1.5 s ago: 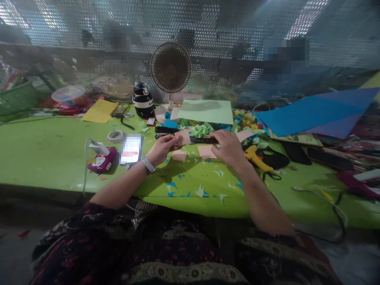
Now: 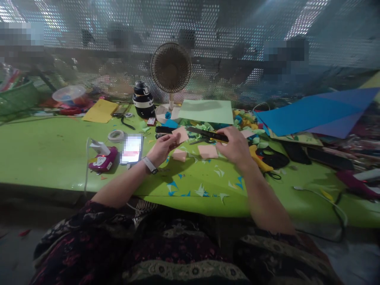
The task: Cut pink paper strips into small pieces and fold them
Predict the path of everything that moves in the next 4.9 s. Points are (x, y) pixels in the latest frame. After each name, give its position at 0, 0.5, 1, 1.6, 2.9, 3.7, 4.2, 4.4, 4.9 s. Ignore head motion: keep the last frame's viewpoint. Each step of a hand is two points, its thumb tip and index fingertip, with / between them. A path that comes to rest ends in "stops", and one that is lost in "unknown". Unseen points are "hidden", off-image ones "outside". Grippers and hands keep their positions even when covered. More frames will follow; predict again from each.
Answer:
yellow and black utility knife: (213, 135) (212, 135) (212, 135) (212, 136) (211, 136) (211, 136) (210, 136) (210, 137) (198, 145)
right hand: (219, 142)/(215, 135) (219, 142)/(215, 136) (218, 143)/(214, 136) (219, 143)/(215, 135) (217, 143)/(213, 136) (218, 144)/(214, 137) (218, 144)/(213, 137) (218, 144)/(213, 137) (207, 149)/(202, 144)

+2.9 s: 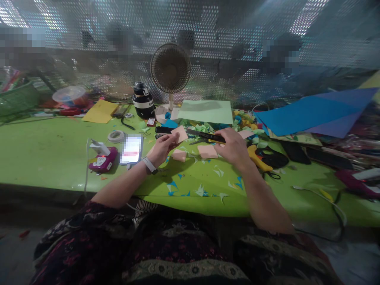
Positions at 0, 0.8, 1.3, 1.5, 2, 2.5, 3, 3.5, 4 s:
yellow and black utility knife: (210, 136) (210, 136) (210, 136) (210, 137) (198, 145) (194, 172) (198, 174) stops
small folded pink paper piece: (179, 135) (176, 132) (176, 132) (176, 132) (181, 135) (157, 148) stops
left hand: (177, 135)/(173, 139) (175, 131)/(171, 135) (174, 132)/(171, 135) (174, 132)/(171, 136) (179, 135)/(176, 140) (181, 154)/(174, 158) (180, 152)/(176, 150) (182, 150)/(179, 148) (181, 149)/(180, 148)
right hand: (217, 143)/(213, 136) (217, 144)/(213, 137) (217, 144)/(213, 137) (217, 144)/(212, 137) (207, 150)/(201, 144) (205, 174)/(196, 170) (202, 156)/(208, 154) (203, 154)/(208, 155) (224, 148)/(227, 144)

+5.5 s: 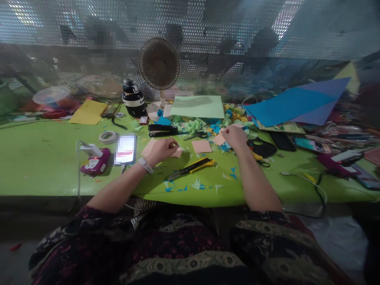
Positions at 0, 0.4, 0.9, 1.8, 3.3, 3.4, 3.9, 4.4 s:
long pink paper strip: (226, 132) (217, 123) (186, 141) (188, 155) (184, 151) stops
left hand: (178, 147)/(177, 147) (187, 149)/(186, 153) (184, 144)/(184, 148) (186, 148)/(191, 150) (189, 160)/(191, 153) (189, 162)/(192, 154) (190, 153)/(190, 154) (192, 152)/(191, 157)
right hand: (223, 131)/(223, 135) (214, 123)/(213, 126) (182, 163)/(178, 163) (186, 146)/(187, 147) (189, 143)/(187, 141) stops

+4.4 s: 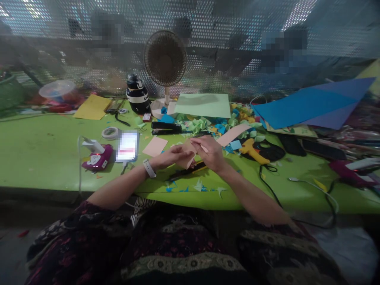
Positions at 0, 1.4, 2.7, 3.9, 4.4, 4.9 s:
long pink paper strip: (188, 154) (195, 149) (197, 139) (195, 137) (197, 136) (193, 133)
left hand: (195, 153)/(194, 158) (196, 159)/(193, 165) (195, 153)/(188, 160) (192, 152)/(191, 155) (192, 151)/(188, 157) (189, 147)/(186, 153)
right hand: (192, 143)/(188, 140) (199, 135)/(199, 139) (188, 148)/(190, 147) (187, 147)/(191, 151) (190, 146)/(195, 150) (190, 154)/(190, 153)

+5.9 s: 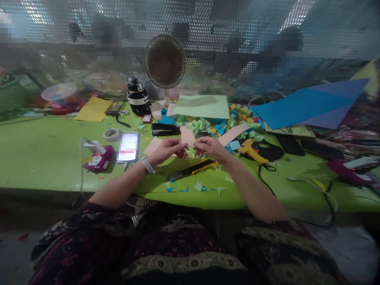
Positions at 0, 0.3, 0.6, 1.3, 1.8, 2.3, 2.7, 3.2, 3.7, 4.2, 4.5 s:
yellow and black utility knife: (196, 167) (196, 167) (196, 167) (196, 167) (191, 171) (191, 165) (207, 134) stops
long pink paper strip: (188, 137) (188, 134) (189, 132) (183, 136) (178, 132) (177, 130) (172, 128) stops
left hand: (188, 145)/(185, 150) (189, 149)/(188, 152) (190, 149)/(187, 154) (187, 142)/(183, 149) (183, 137)/(183, 142) (181, 135)/(181, 140) (177, 131)/(175, 137) stops
right hand: (191, 146)/(194, 149) (190, 148)/(194, 150) (191, 148)/(196, 149) (190, 151)/(194, 152) (196, 170)/(187, 163) (197, 170)/(193, 165) (210, 140)/(204, 133) (214, 137)/(205, 130) stops

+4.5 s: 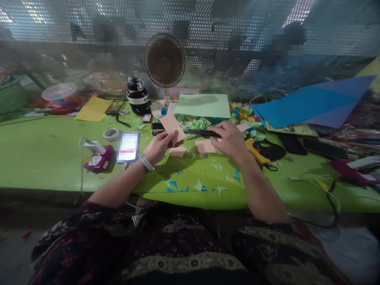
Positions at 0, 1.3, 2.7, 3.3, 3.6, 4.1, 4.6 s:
yellow and black utility knife: (208, 133) (207, 134) (199, 139) (199, 141) (197, 143) (191, 162) (196, 165)
long pink paper strip: (173, 127) (172, 128) (174, 129) (175, 129) (175, 129) (177, 130) (186, 139)
left hand: (178, 131)/(177, 137) (178, 131)/(177, 137) (179, 134)/(179, 139) (179, 134)/(178, 142) (179, 134)/(178, 140) (181, 135)/(180, 140) (185, 141)/(184, 145)
right hand: (214, 138)/(206, 130) (214, 138)/(206, 130) (206, 142)/(197, 136) (203, 143)/(196, 138) (200, 146)/(195, 141) (197, 165)/(186, 162) (192, 144)/(197, 150)

